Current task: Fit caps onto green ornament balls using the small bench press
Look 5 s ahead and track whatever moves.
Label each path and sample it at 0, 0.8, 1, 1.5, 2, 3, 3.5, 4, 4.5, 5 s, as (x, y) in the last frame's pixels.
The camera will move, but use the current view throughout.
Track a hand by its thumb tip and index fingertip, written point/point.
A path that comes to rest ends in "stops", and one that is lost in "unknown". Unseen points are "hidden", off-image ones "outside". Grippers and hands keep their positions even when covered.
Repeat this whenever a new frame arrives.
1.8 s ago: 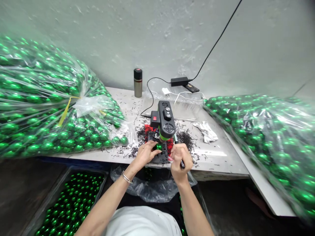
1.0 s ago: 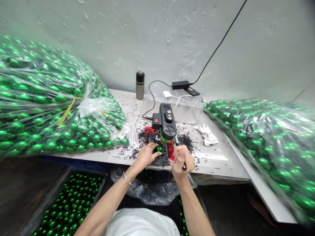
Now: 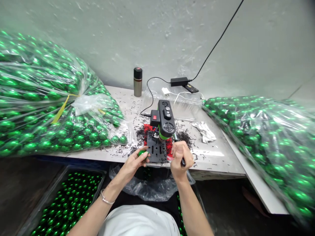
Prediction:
green ornament ball: (142, 155) (155, 146) (157, 147) (158, 148) (158, 147) hidden hidden hidden hidden hidden
green ornament ball: (123, 140) (123, 140) (123, 140) (123, 140) (123, 140) (124, 137) (129, 133) (153, 144) (158, 147) (158, 147)
black-handled press lever: (183, 161) (182, 162) (182, 162) (178, 166) (172, 164) (182, 163) (181, 164) (183, 162) (182, 163) (174, 165)
left hand: (148, 152)/(148, 148) (157, 149)/(155, 142) (158, 150)/(159, 144) (159, 149)/(158, 144) (161, 149)/(159, 144) (121, 139)/(123, 135) (132, 133)/(133, 129) (155, 145)/(154, 141) (160, 149)/(159, 143) (160, 149)/(159, 143)
right hand: (178, 147)/(174, 159) (177, 148)/(173, 158) (177, 149)/(172, 159) (174, 155)/(169, 161) (169, 157)/(167, 162) (178, 149)/(173, 160) (177, 150)/(172, 160) (177, 148)/(174, 159) (176, 150)/(172, 160) (173, 159)/(167, 162)

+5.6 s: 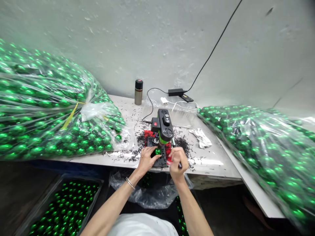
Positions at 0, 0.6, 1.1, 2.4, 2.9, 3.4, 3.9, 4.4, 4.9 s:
green ornament ball: (118, 138) (126, 139) (132, 139) (159, 149) (159, 149) (156, 172) hidden hidden hidden
green ornament ball: hidden hidden hidden hidden hidden hidden hidden (124, 134) (143, 148)
green ornament ball: hidden hidden hidden hidden hidden hidden hidden (122, 138) (137, 156)
black-handled press lever: (180, 165) (181, 161) (181, 162) (175, 167) (174, 167) (182, 163) (180, 164) stops
left hand: (159, 153)/(158, 147) (123, 136)/(124, 136) (137, 140)/(136, 137) (160, 153)/(158, 149) (159, 154)/(158, 149) (158, 182)/(159, 166) (121, 130)/(120, 125) (127, 128)/(127, 129) (144, 145)/(145, 141)
right hand: (176, 153)/(172, 160) (177, 149)/(172, 157) (176, 150)/(171, 159) (171, 159)/(168, 164) (172, 161)/(167, 165) (178, 151)/(174, 161) (175, 152)/(173, 163) stops

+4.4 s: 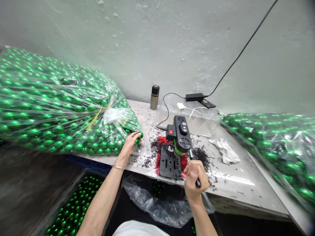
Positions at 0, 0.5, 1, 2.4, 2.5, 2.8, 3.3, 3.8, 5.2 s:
green ornament ball: (139, 138) (157, 155) (169, 158) (173, 161) (173, 162) (170, 164) hidden hidden hidden
green ornament ball: (136, 142) (150, 163) hidden hidden hidden hidden (155, 199) (161, 162) (172, 161)
black-handled press lever: (198, 182) (198, 182) (198, 182) (187, 182) (188, 183) (205, 177) (200, 182) (199, 180) (192, 185)
left hand: (142, 133)/(142, 134) (157, 152)/(159, 148) (170, 162)/(168, 155) (173, 164)/(172, 157) (173, 164)/(172, 157) (172, 167)/(170, 160) (161, 190)/(161, 188) (163, 159)/(162, 160) (173, 164)/(172, 158)
right hand: (193, 167)/(189, 178) (193, 166)/(188, 177) (192, 167)/(187, 176) (186, 176)/(181, 179) (186, 175)/(181, 179) (197, 161)/(191, 171) (195, 165)/(189, 176) (194, 165)/(189, 177) (189, 175)/(183, 179)

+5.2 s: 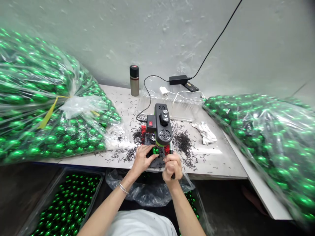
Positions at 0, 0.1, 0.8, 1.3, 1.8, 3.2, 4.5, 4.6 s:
green ornament ball: hidden hidden hidden hidden hidden (134, 146) (153, 149) (153, 149)
black-handled press lever: (173, 174) (173, 173) (183, 170) (180, 172) (179, 172) (178, 172) (186, 167) (185, 168)
left hand: (157, 153)/(156, 147) (157, 153)/(156, 146) (156, 154)/(154, 147) (135, 158)/(139, 157) (114, 120)/(108, 113) (132, 143)/(134, 145) (155, 152)/(153, 145) (156, 153)/(155, 146)
right hand: (171, 165)/(165, 169) (171, 166)/(165, 169) (177, 157)/(172, 166) (175, 156)/(170, 167) (175, 157)/(170, 168) (174, 158)/(168, 168) (180, 150)/(173, 161) (178, 151)/(172, 163)

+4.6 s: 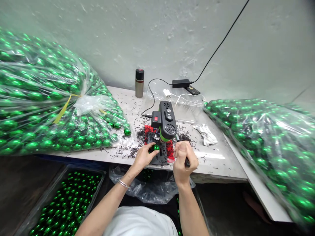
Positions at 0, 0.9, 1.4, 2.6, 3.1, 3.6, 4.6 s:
green ornament ball: hidden hidden hidden (142, 163) (148, 148) (154, 147) (158, 149)
black-handled press lever: (187, 161) (176, 169) (175, 169) (182, 165) (181, 167) (180, 167) (175, 169)
left hand: (158, 151)/(157, 145) (161, 152)/(160, 146) (161, 152)/(160, 146) (144, 161)/(146, 155) (148, 147)/(148, 143) (156, 150)/(155, 144) (162, 153)/(160, 146)
right hand: (181, 146)/(175, 157) (173, 160)/(167, 164) (173, 162)/(167, 165) (178, 151)/(172, 159) (176, 153)/(171, 163) (176, 153)/(171, 163) (174, 161)/(167, 164)

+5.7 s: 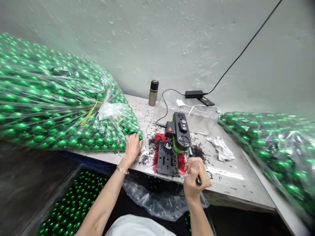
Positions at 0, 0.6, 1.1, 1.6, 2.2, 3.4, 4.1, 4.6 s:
green ornament ball: (140, 137) (149, 150) (166, 156) (169, 158) (169, 158) hidden hidden hidden
green ornament ball: hidden hidden hidden hidden hidden hidden (161, 154) (169, 157)
black-handled press lever: (198, 180) (197, 180) (195, 180) (194, 181) (188, 182) (197, 180) stops
left hand: (143, 140)/(144, 135) (150, 151)/(150, 147) (168, 159)/(167, 152) (170, 161)/(169, 154) (170, 161)/(169, 155) (140, 134)/(143, 133) (164, 155)/(163, 150) (171, 161)/(170, 154)
right hand: (193, 162)/(188, 173) (191, 163)/(187, 174) (190, 165)/(185, 175) (189, 167)/(185, 177) (187, 174)/(179, 177) (194, 162)/(186, 172) (192, 163)/(184, 171) (190, 165)/(185, 175)

